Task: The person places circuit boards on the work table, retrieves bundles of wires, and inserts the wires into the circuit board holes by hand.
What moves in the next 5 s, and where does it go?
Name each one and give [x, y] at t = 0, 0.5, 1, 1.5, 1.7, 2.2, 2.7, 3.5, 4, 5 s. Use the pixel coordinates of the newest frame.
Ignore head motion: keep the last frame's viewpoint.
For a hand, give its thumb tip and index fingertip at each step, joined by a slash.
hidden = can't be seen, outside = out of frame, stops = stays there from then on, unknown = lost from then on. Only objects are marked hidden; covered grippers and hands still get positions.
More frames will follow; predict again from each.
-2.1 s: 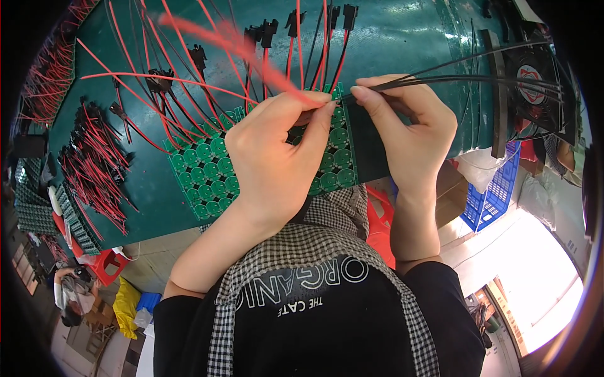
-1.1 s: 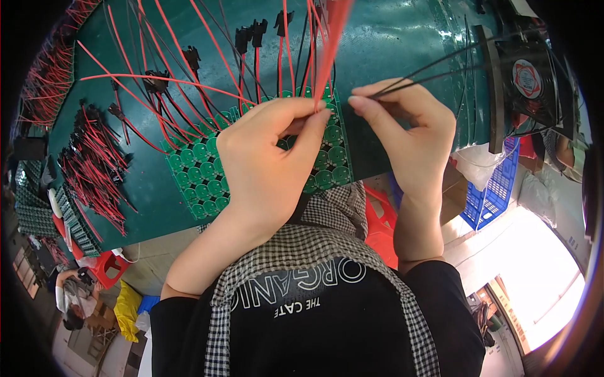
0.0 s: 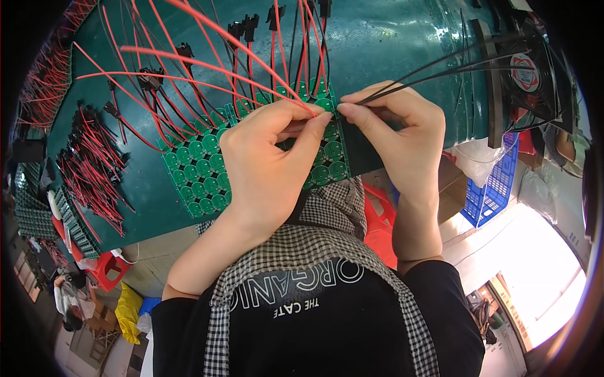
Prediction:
small bunch of red wires: [238, 68] [309, 47] [203, 98] [226, 69] [283, 46] [296, 31] hidden hidden hidden hidden
small bunch of black wires: [434, 72] [387, 57] [442, 96] [432, 90] [408, 80] hidden hidden hidden hidden hidden
small bunch of red wires: hidden hidden hidden hidden hidden hidden [70, 200] [82, 185] [83, 181] [119, 170]
small bunch of black wires: hidden hidden hidden hidden hidden [462, 60] hidden hidden [476, 98] [463, 102]
left hand: [320, 117]/[313, 115] [321, 114]/[316, 81] [306, 115]/[301, 117] [311, 118]/[304, 119] [323, 118]/[314, 107] [312, 115]/[305, 98] [85, 205]/[82, 203] [93, 206]/[87, 205] [87, 204]/[82, 205] [148, 160]/[143, 155]
right hand: [348, 107]/[356, 104] [351, 106]/[353, 83] [341, 110]/[349, 104] [340, 109]/[348, 104] [347, 109]/[347, 96] [470, 98]/[479, 77] [491, 86]/[496, 86] [482, 90]/[484, 97] [479, 91]/[476, 96] [452, 102]/[451, 95]

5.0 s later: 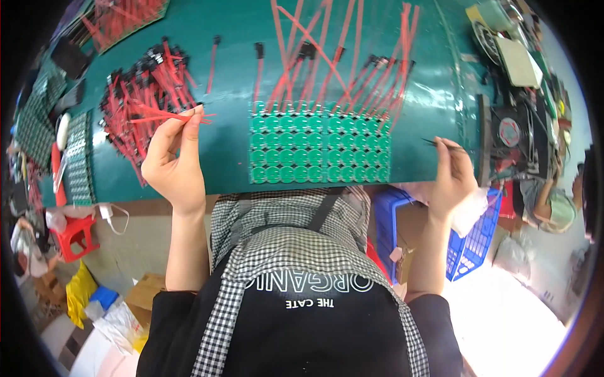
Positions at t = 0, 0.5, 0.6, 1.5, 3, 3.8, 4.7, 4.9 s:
small bunch of red wires: [165, 115] [167, 104] [192, 106] [309, 88] [300, 80] [344, 84] [276, 87] [354, 94]
small bunch of black wires: [451, 147] [459, 147] [466, 155] [443, 134] [430, 126] [388, 105] [429, 135] [374, 111]
left hand: [195, 120]/[191, 115] [217, 128]/[215, 126] [258, 137]/[256, 132] [354, 136]/[351, 131] [339, 136]/[337, 126] [340, 132]/[340, 119] [328, 137]/[326, 128] [336, 135]/[336, 123]
right hand: [442, 146]/[442, 141] [430, 147]/[431, 145] [428, 150]/[430, 150] [382, 140]/[387, 140] [368, 138]/[374, 136] [368, 135]/[376, 127] [356, 137]/[361, 134] [350, 132]/[357, 124]

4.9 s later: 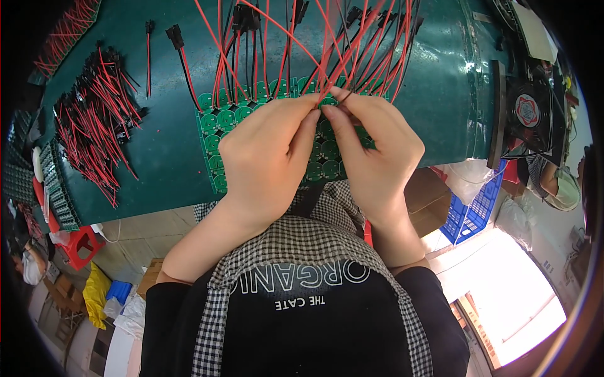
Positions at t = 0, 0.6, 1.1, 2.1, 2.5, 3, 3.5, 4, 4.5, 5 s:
small bunch of red wires: [332, 61] [180, 76] [199, 62] [236, 56] hidden hidden hidden hidden hidden hidden
small bunch of black wires: [363, 80] [386, 107] [415, 107] hidden hidden hidden hidden hidden hidden hidden
thick bundle of red wires: [43, 201] [43, 201] [43, 201] [43, 201] [43, 201] [43, 201] [53, 175] [54, 242] [143, 229] [180, 157]
yellow rubber band: hidden hidden hidden hidden hidden hidden hidden [52, 245] [139, 255] [166, 196]
left hand: [312, 117]/[311, 101] [277, 122]/[271, 112] [281, 122]/[278, 113] [287, 123]/[282, 114] [288, 121]/[285, 106] [43, 183]/[41, 188] [64, 201]/[58, 198] [65, 262]/[61, 258] [122, 286]/[98, 261] [221, 222]/[218, 212]
right hand: [331, 111]/[340, 100] [317, 115]/[321, 112] [318, 113]/[322, 110] [315, 114]/[314, 98] [338, 133]/[335, 118] [374, 135]/[368, 123] [362, 146]/[358, 134] [316, 165]/[307, 157] [177, 225]/[138, 209] [242, 262]/[244, 225]

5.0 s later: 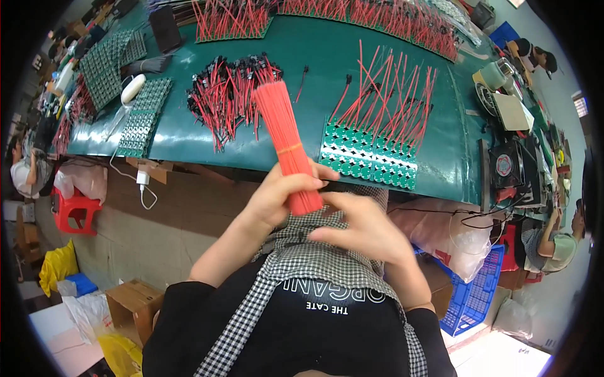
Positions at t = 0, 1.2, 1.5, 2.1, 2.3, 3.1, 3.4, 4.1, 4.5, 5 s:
thick bundle of red wires: [288, 148] [158, 98] [177, 96] [166, 100] [189, 94] [177, 106] stops
thick bundle of black wires: [146, 66] [146, 66] [146, 66] [146, 66] [146, 66] [145, 72] [157, 65] [243, 91] [365, 175] [291, 141]
yellow rubber band: [289, 149] [465, 171] hidden hidden hidden hidden hidden hidden hidden hidden
yellow rubber band: hidden hidden hidden hidden hidden hidden hidden [254, 90] [345, 169] [438, 124]
left hand: [318, 180]/[315, 178] [175, 139]/[174, 136] [180, 112]/[166, 118] [166, 116]/[147, 129] [192, 113]/[170, 112] [156, 61]/[137, 70] [149, 61]/[145, 67] [219, 141]/[255, 94] [349, 228]/[370, 183] [288, 211]/[311, 177]
right hand: [318, 218]/[324, 198] [468, 175]/[467, 171] [426, 236]/[425, 236] [444, 280]/[439, 274] [439, 181]/[430, 178] [476, 191]/[469, 190] [487, 216]/[482, 216] [423, 212]/[419, 207] [374, 187]/[377, 179] [439, 129]/[438, 130]

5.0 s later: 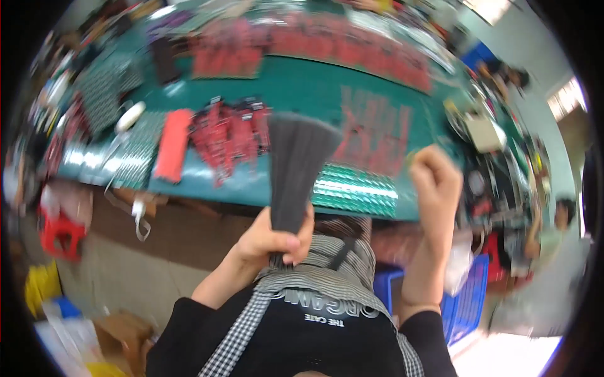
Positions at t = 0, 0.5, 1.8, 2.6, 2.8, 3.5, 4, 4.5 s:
thick bundle of black wires: [293, 187] [115, 190] [399, 235] [451, 179] [445, 185] [440, 176] stops
yellow rubber band: [412, 158] [167, 97] stops
left hand: [293, 245]/[308, 215] [146, 174]/[141, 170] [357, 258]/[362, 240] [328, 200]/[334, 196] [292, 190]/[298, 182] [181, 162]/[174, 164] [158, 161]/[147, 157] [127, 157]/[126, 157]
right hand: [413, 166]/[412, 166] [196, 100]/[190, 114] [375, 222]/[359, 211] [438, 192]/[437, 192] [443, 196]/[446, 191] [447, 198]/[454, 198] [453, 189]/[454, 193] [450, 190]/[450, 192]

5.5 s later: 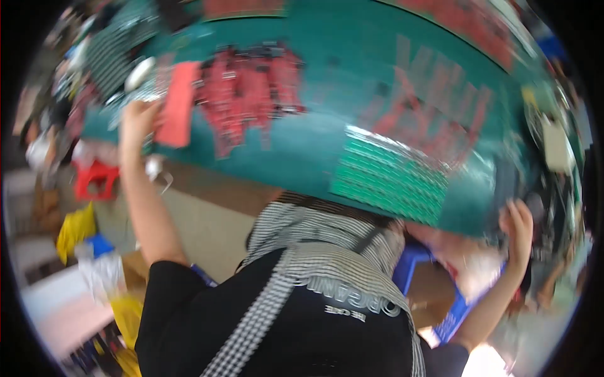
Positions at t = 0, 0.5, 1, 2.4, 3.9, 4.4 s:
small bunch of red wires: [161, 83] [180, 92] [261, 113] [341, 132] [321, 114] [345, 113]
small bunch of black wires: [514, 193] [510, 196] [493, 210] [455, 183] [443, 172] [441, 167]
left hand: [153, 103]/[154, 109] [205, 111]/[208, 107] [290, 134]/[288, 130] [373, 170]/[371, 163] [361, 163]/[358, 157] [354, 160]/[352, 152]
right hand: [511, 202]/[509, 208] [497, 200]/[495, 196] [470, 202]/[469, 199] [395, 176]/[400, 169] [384, 172]/[387, 165] [379, 172]/[384, 165]

